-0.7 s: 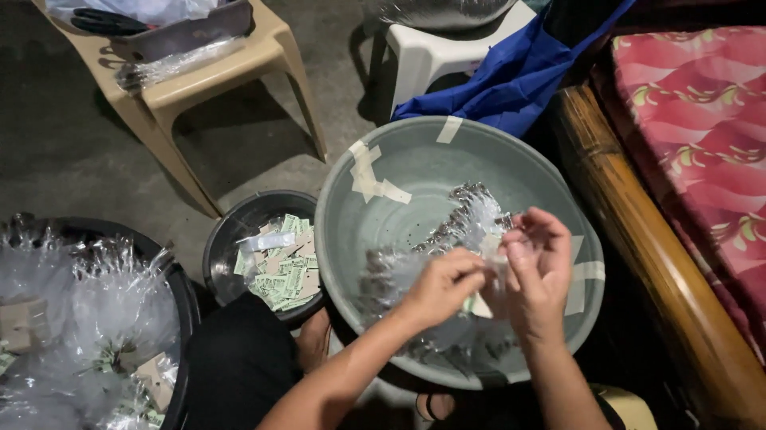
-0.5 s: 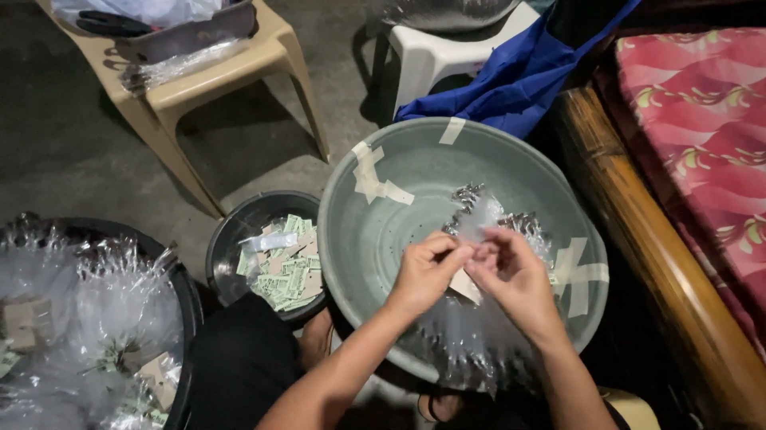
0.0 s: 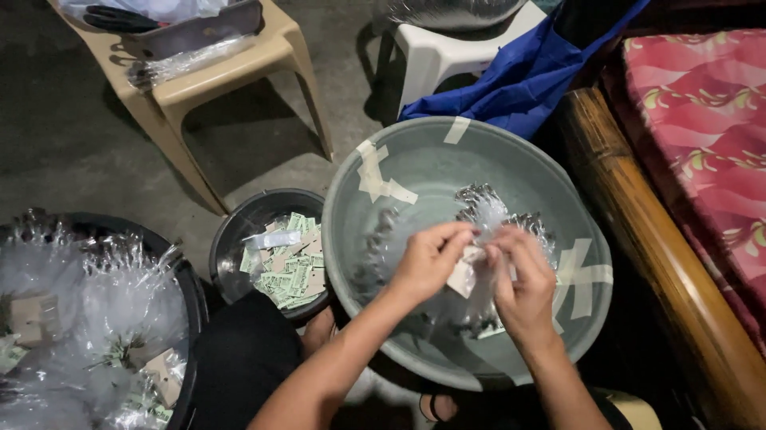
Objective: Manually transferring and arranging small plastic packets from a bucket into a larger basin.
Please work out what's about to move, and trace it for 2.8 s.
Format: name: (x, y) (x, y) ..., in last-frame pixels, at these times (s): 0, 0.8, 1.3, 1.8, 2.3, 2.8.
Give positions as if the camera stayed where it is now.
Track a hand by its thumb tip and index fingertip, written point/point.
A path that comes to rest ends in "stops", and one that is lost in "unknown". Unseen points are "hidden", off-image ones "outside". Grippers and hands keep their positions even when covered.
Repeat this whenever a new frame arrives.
fanned bundle of clear plastic packets with cardboard tag: (433, 277) (414, 267) (452, 305) (410, 278) (428, 298) (403, 294)
left hand: (466, 238)/(475, 231) (465, 263)/(469, 255) (451, 229)/(457, 246) (459, 263)/(462, 250) (462, 252)/(470, 250) (441, 267)/(446, 260)
right hand: (490, 246)/(482, 244) (479, 261)/(478, 257) (473, 264)/(476, 261) (471, 267)/(467, 261) (480, 248)/(478, 245) (463, 271)/(456, 270)

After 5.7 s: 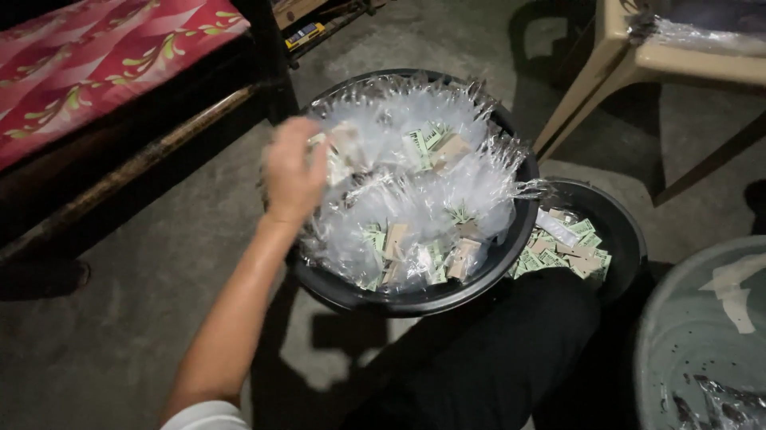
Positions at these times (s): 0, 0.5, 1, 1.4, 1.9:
fanned bundle of clear plastic packets with cardboard tag: (329, 161) (336, 179) hidden hidden hidden
left hand: (334, 140)/(321, 126) (343, 190)/(348, 168) unknown

